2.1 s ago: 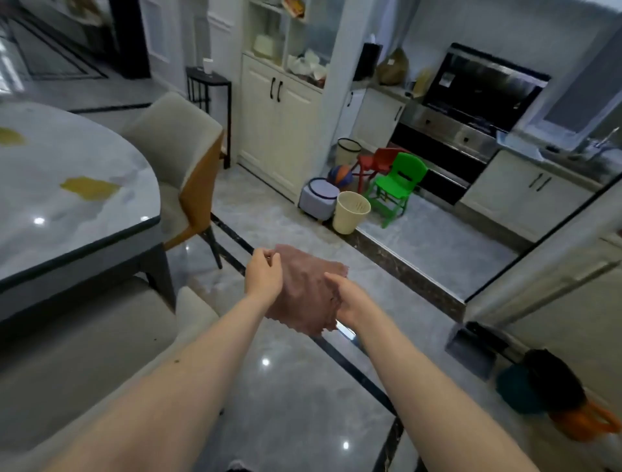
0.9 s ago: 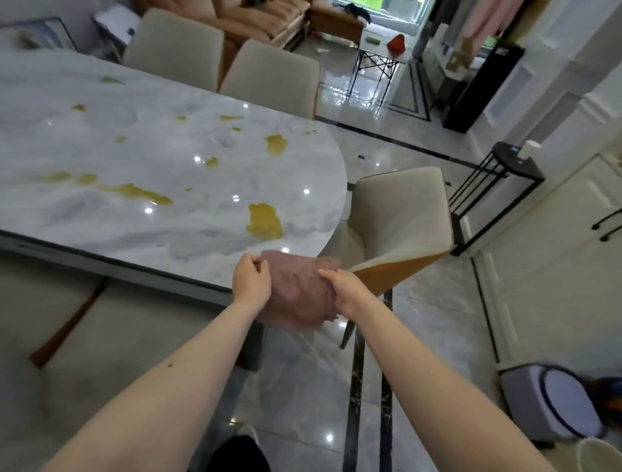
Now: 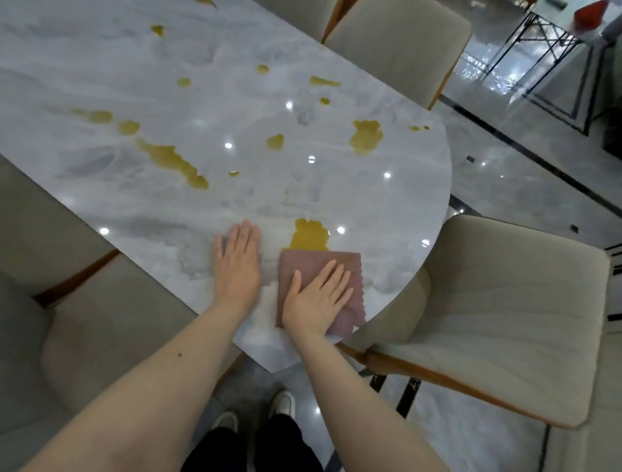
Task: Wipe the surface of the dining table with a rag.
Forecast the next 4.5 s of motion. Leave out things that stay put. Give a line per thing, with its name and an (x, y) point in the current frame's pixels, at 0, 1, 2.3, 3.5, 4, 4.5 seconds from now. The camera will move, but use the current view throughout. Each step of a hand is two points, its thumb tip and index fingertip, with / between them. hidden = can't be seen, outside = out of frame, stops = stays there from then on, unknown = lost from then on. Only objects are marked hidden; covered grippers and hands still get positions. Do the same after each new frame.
mauve cleaning rag: (321, 289) (330, 232) (287, 218) (254, 246) (229, 202) (169, 164)
left hand: (255, 250)/(252, 231) (250, 241)/(246, 222) (216, 243)/(200, 218) (183, 234)/(184, 219) (135, 193)/(115, 174) (97, 179)/(69, 162)
right hand: (297, 270)/(329, 266) (307, 229)/(315, 208) (259, 219)/(267, 195) (223, 242)/(238, 215) (197, 197)/(212, 173) (137, 171)/(140, 146)

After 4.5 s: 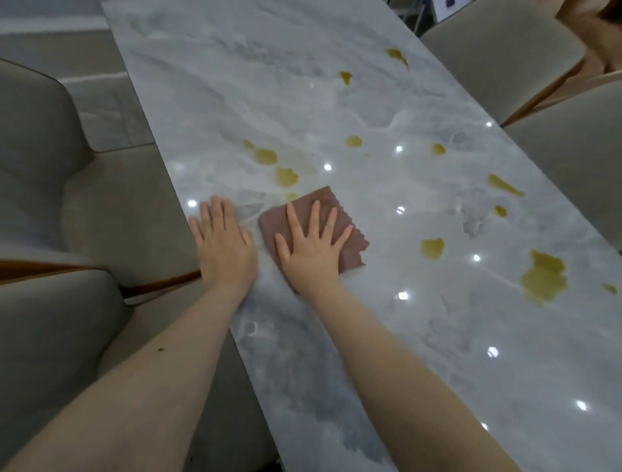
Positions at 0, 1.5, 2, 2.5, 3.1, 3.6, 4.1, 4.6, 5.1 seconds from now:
mauve cleaning rag: (313, 236) (257, 156) (266, 150) (280, 162) (314, 198) (321, 212) (287, 214) (250, 240) (226, 161)
left hand: (238, 228)/(220, 200) (202, 171)/(189, 154) (202, 170)/(188, 151) (200, 170)/(187, 153) (211, 209)/(215, 211) (205, 217)/(193, 194) (177, 200)/(166, 185) stops
right hand: (279, 234)/(292, 204) (235, 160)/(227, 136) (238, 154)/(240, 128) (253, 167)/(254, 141) (283, 195)/(293, 169) (290, 208)/(299, 180) (256, 218)/(259, 186) (222, 260)/(212, 225) (196, 162)/(198, 137)

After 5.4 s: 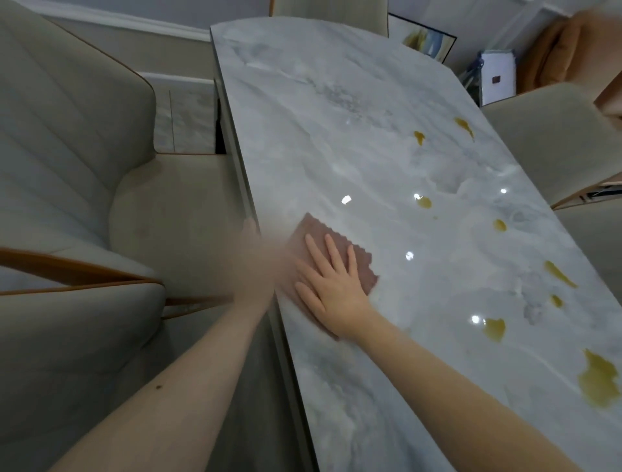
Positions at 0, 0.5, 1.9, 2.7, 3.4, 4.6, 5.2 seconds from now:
mauve cleaning rag: (325, 273) (300, 255) (347, 355) outside hidden outside outside
left hand: (253, 236)/(249, 217) (253, 266)/(258, 265) (286, 316)/(280, 288) outside unknown
right hand: (298, 282)/(287, 251) (273, 256)/(270, 225) (318, 382)/(301, 342) outside unknown

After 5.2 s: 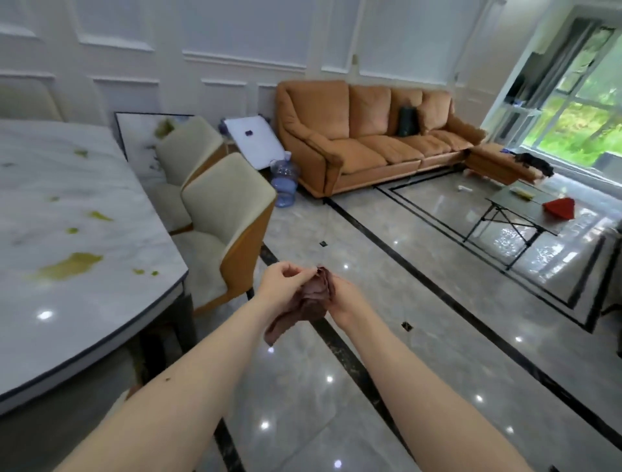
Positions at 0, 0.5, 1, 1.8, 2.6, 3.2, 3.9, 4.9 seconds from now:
mauve cleaning rag: (305, 303) (240, 233) (199, 213) (37, 228) (74, 239) (77, 264) (75, 263) (69, 271)
left hand: (316, 268)/(309, 276) (240, 207)/(237, 209) (186, 193)/(191, 191) outside outside/(4, 247) (49, 279)/(28, 271) (1, 289)/outside outside
right hand: (315, 273)/(308, 276) (247, 205)/(238, 211) (192, 188)/(188, 193) (56, 178)/(57, 186) (105, 204)/(109, 208) (92, 242)/(99, 246) (39, 266)/(61, 245) (42, 280)/(37, 260)

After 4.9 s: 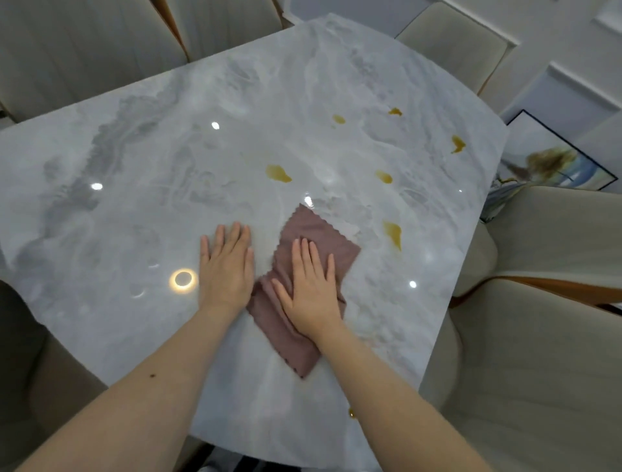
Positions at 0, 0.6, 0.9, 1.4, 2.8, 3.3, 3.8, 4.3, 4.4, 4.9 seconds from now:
mauve cleaning rag: (303, 288) (358, 397) (355, 359) (360, 335) (395, 219) (389, 238) (355, 237) (282, 198) (297, 213) (277, 210)
left hand: (247, 249)/(241, 229) (296, 341)/(288, 309) (297, 338)/(289, 307) (293, 334)/(289, 307) (326, 217)/(312, 203) (324, 216)/(312, 202) (289, 200)/(289, 194) (227, 190)/(218, 175) (226, 189)/(217, 176) (230, 185)/(219, 177)
right hand: (277, 277)/(301, 243) (331, 391)/(350, 342) (326, 335)/(355, 303) (332, 319)/(361, 290) (375, 204)/(394, 183) (372, 233)/(370, 205) (336, 234)/(335, 202) (261, 198)/(261, 170) (280, 218)/(270, 188) (257, 219)/(247, 190)

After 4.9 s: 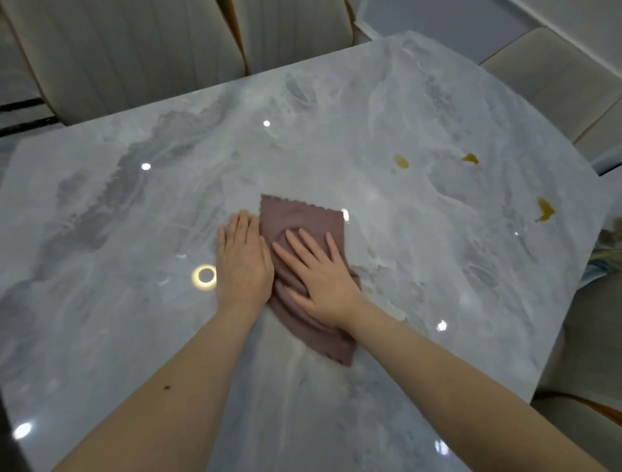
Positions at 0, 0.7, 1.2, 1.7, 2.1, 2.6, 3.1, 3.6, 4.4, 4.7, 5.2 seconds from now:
mauve cleaning rag: (309, 276) (332, 334) (255, 323) (305, 302) (386, 392) outside outside outside hidden outside outside
left hand: (259, 239)/(250, 222) (238, 241)/(236, 217) (200, 293)/(207, 269) (224, 317)/(220, 293) (258, 357)/(257, 335) outside outside outside unknown
right hand: (283, 285)/(278, 245) (303, 341)/(303, 290) (219, 333)/(221, 280) (270, 290)/(297, 249) (360, 368)/(390, 325) outside outside outside unknown

